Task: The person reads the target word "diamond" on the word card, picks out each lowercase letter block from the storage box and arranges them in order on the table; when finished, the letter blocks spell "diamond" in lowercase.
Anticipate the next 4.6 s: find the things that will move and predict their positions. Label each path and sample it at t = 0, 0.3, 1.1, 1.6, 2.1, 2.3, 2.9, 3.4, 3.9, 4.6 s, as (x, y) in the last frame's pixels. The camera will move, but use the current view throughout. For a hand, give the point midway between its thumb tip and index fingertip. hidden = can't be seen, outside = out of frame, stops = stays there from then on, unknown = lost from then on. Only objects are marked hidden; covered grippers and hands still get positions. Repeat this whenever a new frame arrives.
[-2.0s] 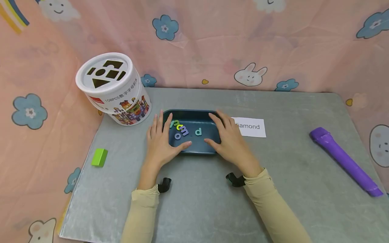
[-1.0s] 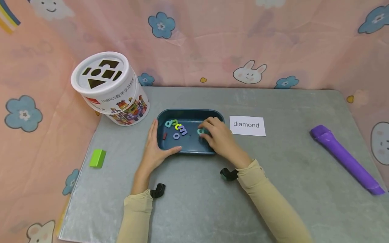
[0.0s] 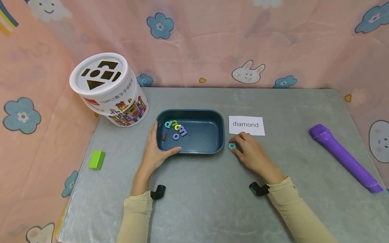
red letter i: (164, 136) (164, 136) (164, 136) (167, 141) (171, 133) (186, 132) (241, 144) stops
right hand: (236, 146) (233, 137) (172, 136) (173, 142) (177, 134) (191, 133) (245, 141) (243, 143) (231, 132) (179, 134)

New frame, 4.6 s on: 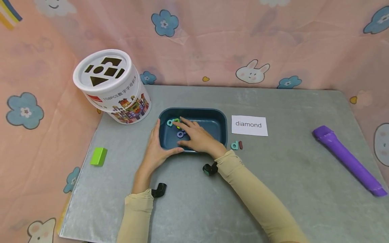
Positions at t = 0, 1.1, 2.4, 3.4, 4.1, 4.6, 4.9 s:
yellow letter a: (179, 126) (189, 127) (247, 145) stops
purple letter m: (184, 130) (184, 130) (184, 130) (184, 130) (191, 135) (194, 129) (212, 124)
right hand: (182, 132) (191, 130) (251, 147) (198, 130) (194, 134) (196, 127) (214, 125)

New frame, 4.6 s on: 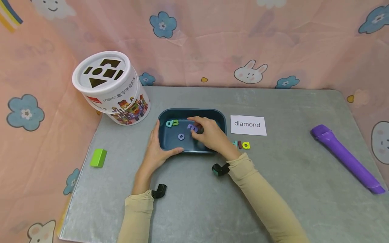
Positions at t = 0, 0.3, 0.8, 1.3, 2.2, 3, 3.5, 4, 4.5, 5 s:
purple letter m: (193, 128) (210, 124) (247, 129) (258, 138) (258, 144) stops
purple letter o: (181, 136) (181, 136) (181, 136) (181, 136) (181, 136) (181, 136) (181, 136) (181, 136) (183, 138) (201, 130)
right hand: (195, 127) (213, 125) (247, 129) (262, 133) (262, 140) (261, 142) (222, 135) (188, 137) (187, 138) (204, 130)

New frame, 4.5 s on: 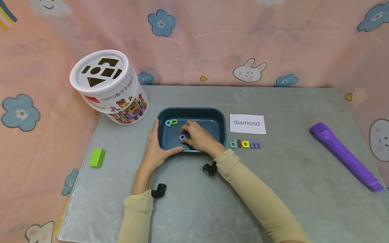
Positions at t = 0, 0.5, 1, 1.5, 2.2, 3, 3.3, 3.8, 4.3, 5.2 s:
purple letter o: (182, 138) (201, 129) (259, 130) (266, 144) stops
green letter n: (174, 122) (174, 122) (174, 122) (174, 122) (174, 122) (174, 122) (174, 122) (174, 123) (192, 134) (236, 126)
right hand: (186, 138) (203, 129) (261, 130) (268, 143) (256, 134) (189, 132) (186, 130) (182, 132) (198, 135) (238, 126)

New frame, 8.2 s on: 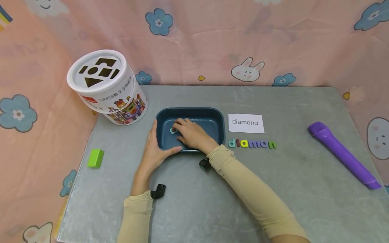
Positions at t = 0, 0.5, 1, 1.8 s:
teal letter d: (174, 130) (191, 131) (225, 125) (282, 140)
right hand: (180, 135) (193, 133) (228, 125) (288, 137)

